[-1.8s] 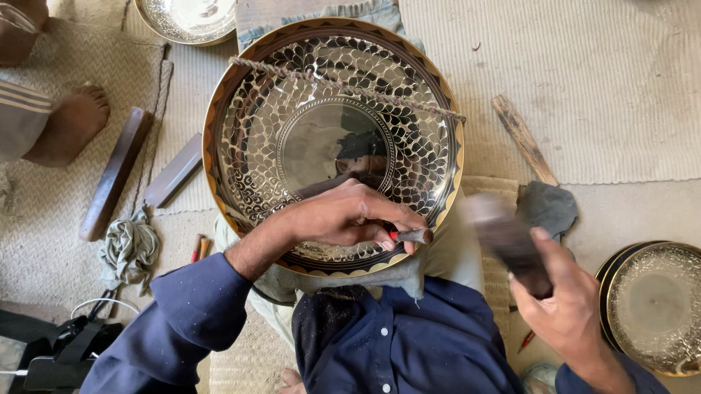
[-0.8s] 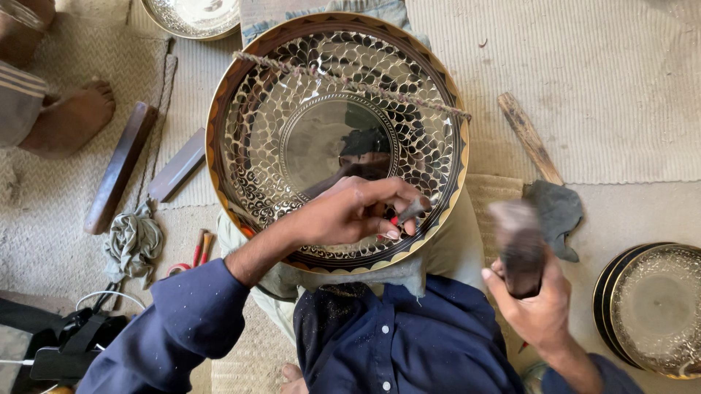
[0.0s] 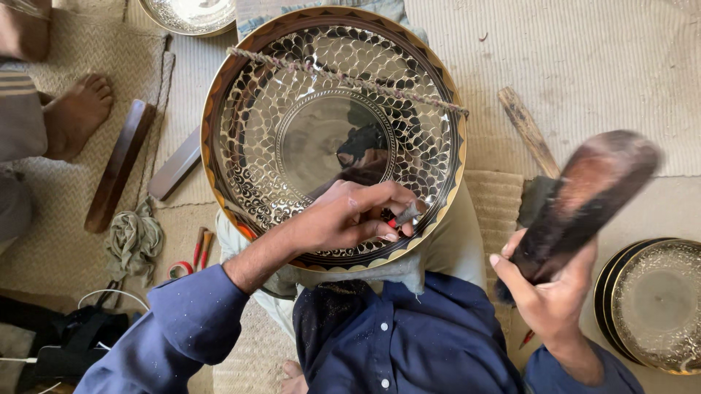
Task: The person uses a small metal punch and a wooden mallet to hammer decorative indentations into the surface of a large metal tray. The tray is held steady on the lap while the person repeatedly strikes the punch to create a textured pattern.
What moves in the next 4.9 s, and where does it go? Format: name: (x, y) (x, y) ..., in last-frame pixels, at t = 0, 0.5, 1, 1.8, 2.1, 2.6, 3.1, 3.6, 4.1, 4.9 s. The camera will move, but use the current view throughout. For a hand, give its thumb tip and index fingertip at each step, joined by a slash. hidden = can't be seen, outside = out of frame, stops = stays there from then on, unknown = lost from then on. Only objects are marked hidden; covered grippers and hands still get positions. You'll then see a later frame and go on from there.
small metal punch with red band: (403, 216) (403, 215) (404, 218) (402, 221) (404, 221) (399, 204) (394, 198) (398, 203) stops
dark wooden mallet stick: (576, 210) (483, 210) (495, 205) (476, 214) (524, 192) (498, 189) (494, 175) (500, 159) (460, 176) (499, 155)
left hand: (398, 241)/(413, 204) (398, 238)/(412, 198) (395, 236)/(411, 200) (395, 239)/(408, 207) (392, 239)/(413, 208) (396, 224)/(413, 190) (396, 220)/(407, 183) (394, 224)/(402, 189) (395, 220)/(401, 184) (398, 220)/(410, 186)
right hand: (503, 255)/(568, 206) (507, 244)/(512, 202) (503, 243)/(526, 182) (508, 241)/(505, 196) (496, 243)/(523, 186) (466, 237)/(500, 198) (499, 223)/(523, 163) (498, 218)/(510, 157) (498, 215)/(504, 143) (498, 218)/(507, 142)

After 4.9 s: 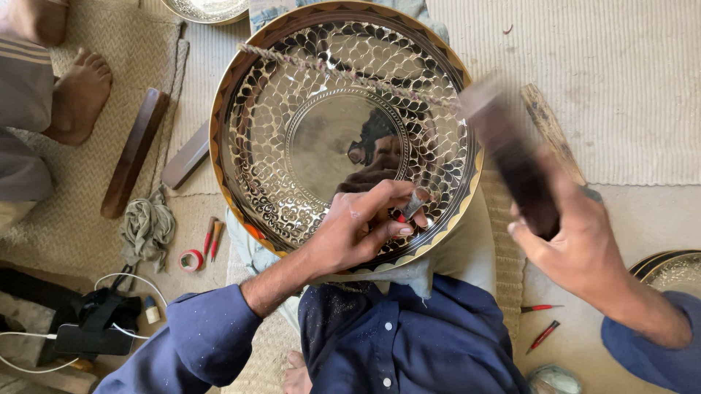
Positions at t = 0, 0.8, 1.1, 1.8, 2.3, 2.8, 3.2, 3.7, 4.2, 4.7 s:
small metal punch with red band: (410, 208) (349, 299) (361, 284) (385, 253) (400, 234) (436, 228) (431, 241) stops
dark wooden mallet stick: (517, 162) (594, 217) (588, 223) (591, 225) (595, 247) (614, 280) (651, 294) (669, 346) (562, 246) (674, 275)
left hand: (406, 228)/(420, 193) (365, 288)/(365, 276) outside/(393, 390) outside (379, 249)/(398, 228) (428, 252)/(454, 224) (420, 259)/(454, 232) (417, 258)/(456, 234) (423, 254)/(453, 223) (424, 259)/(453, 229)
right hand: (512, 227)/(526, 150) (495, 239)/(546, 216) (498, 239)/(563, 220) (498, 242)/(555, 226) (495, 252)/(574, 225) (523, 303)/(585, 271) (550, 308)/(628, 287) (603, 308)/(647, 309) (564, 287)/(606, 241) (596, 265)/(634, 271)

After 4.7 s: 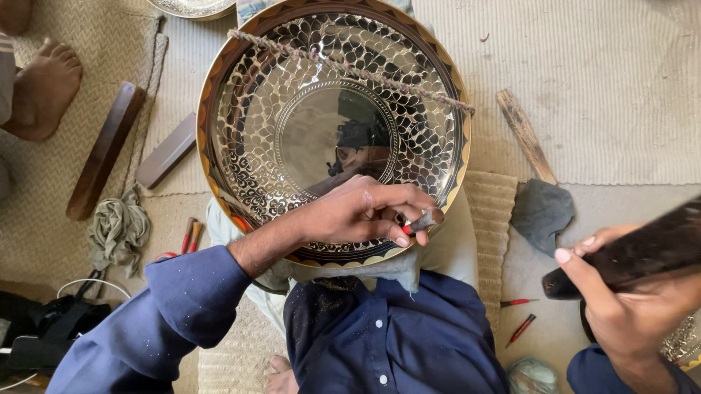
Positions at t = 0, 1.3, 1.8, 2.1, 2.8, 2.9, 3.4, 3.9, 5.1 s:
dark wooden mallet stick: (633, 256) (504, 222) (560, 192) (496, 221) (606, 229) (619, 280) (546, 220) (508, 208) (501, 209)
left hand: (412, 244)/(440, 214) (412, 243)/(435, 207) (413, 244)/(436, 212) (412, 238)/(428, 216) (411, 243)/(444, 212) (411, 244)/(443, 211) (417, 241)/(439, 203) (418, 237)/(435, 196) (415, 236)/(436, 199)
right hand: (567, 251)/(600, 254) (546, 247)/(544, 194) (537, 249)/(547, 185) (535, 253)/(526, 201) (531, 258)/(604, 228) (565, 262)/(675, 242) (532, 251)/(572, 208) (539, 246)/(538, 189) (544, 241)/(541, 185)

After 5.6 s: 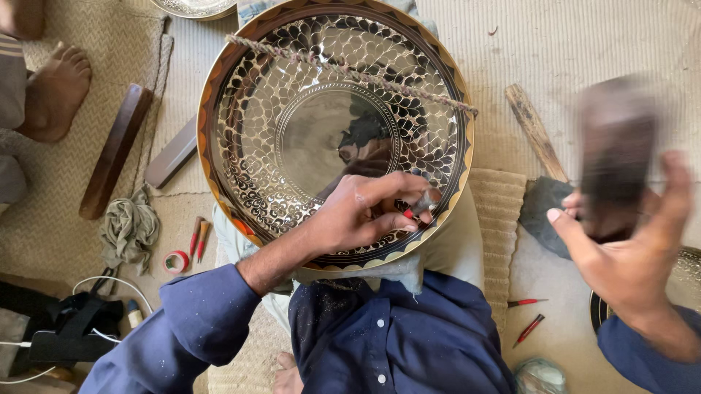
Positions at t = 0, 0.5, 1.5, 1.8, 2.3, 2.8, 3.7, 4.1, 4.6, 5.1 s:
small metal punch with red band: (419, 206) (416, 193) (414, 192) (413, 191) (412, 195) (408, 189) (407, 181) (406, 181) (407, 181) (396, 179)
dark wooden mallet stick: (616, 164) (598, 140) (494, 175) (522, 146) (498, 182) (485, 171) (478, 156) (482, 160) (505, 133) (507, 119)
left hand: (415, 225)/(434, 187) (412, 218)/(422, 176) (414, 214)/(421, 171) (412, 211)/(419, 171) (408, 209)/(417, 173) (406, 208)/(413, 169) (406, 200)/(407, 163) (406, 201)/(407, 164) (406, 200)/(407, 163) (400, 197)/(396, 160)
right hand: (561, 214)/(621, 172) (534, 209)/(592, 135) (534, 206)/(536, 134) (533, 207)/(535, 132) (533, 199)/(530, 132) (531, 191)/(536, 133) (530, 185)/(524, 102) (531, 186)/(531, 106) (534, 184)/(520, 117) (542, 172)/(558, 96)

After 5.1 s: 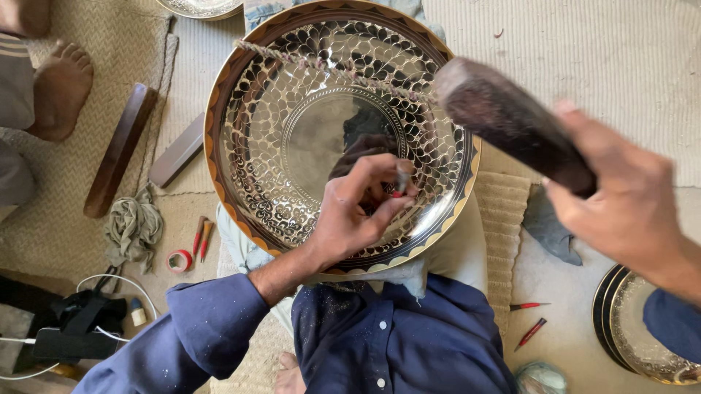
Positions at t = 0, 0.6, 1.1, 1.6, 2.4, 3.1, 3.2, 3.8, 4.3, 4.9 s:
small metal punch with red band: (401, 183) (403, 180) (400, 185) (402, 179) (326, 140) (389, 172) (400, 182) (406, 186) stops
dark wooden mallet stick: (515, 125) (531, 99) (489, 162) (509, 114) (571, 163) (596, 183) (608, 177) (657, 203) (487, 170) (506, 154)
left hand: (405, 201)/(402, 164) (408, 202)/(400, 167) (403, 199)/(402, 164) (404, 199)/(403, 162) (344, 155)/(323, 123) (398, 194)/(393, 154) (399, 201)/(405, 161) (403, 204)/(417, 170) (403, 204)/(416, 164) (402, 203)/(412, 164)
right hand: (549, 178)/(568, 103) (509, 178)/(515, 94) (528, 179)/(499, 119) (539, 184)/(519, 110) (505, 210)/(554, 157) (514, 233)/(555, 213) (523, 230)/(568, 213) (562, 214)/(590, 203) (535, 210)/(554, 143) (531, 202)/(546, 127)

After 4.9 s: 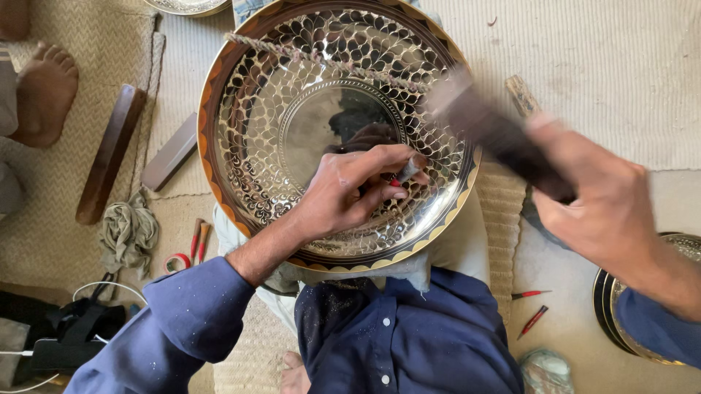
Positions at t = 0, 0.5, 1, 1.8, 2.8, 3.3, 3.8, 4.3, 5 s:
small metal punch with red band: (405, 173) (403, 172) (399, 173) (385, 174) (387, 173) (389, 172) (388, 170) (381, 163) (377, 156)
dark wooden mallet stick: (504, 138) (504, 138) (496, 158) (570, 109) (467, 137) (473, 141) (470, 141) (495, 117) (541, 201)
left hand: (400, 193)/(410, 152) (397, 187)/(412, 150) (396, 185)/(408, 148) (387, 193)/(387, 159) (385, 189)/(389, 156) (386, 189)/(394, 154) (385, 189)/(391, 154) (385, 182)/(389, 151) (380, 180)/(384, 136)
right hand: (530, 186)/(544, 109) (541, 180)/(533, 108) (543, 177)/(540, 107) (546, 158)/(584, 102) (520, 171)/(516, 100) (525, 179)/(499, 113) (521, 170)/(514, 99) (529, 163)/(517, 93) (475, 222)/(497, 202)

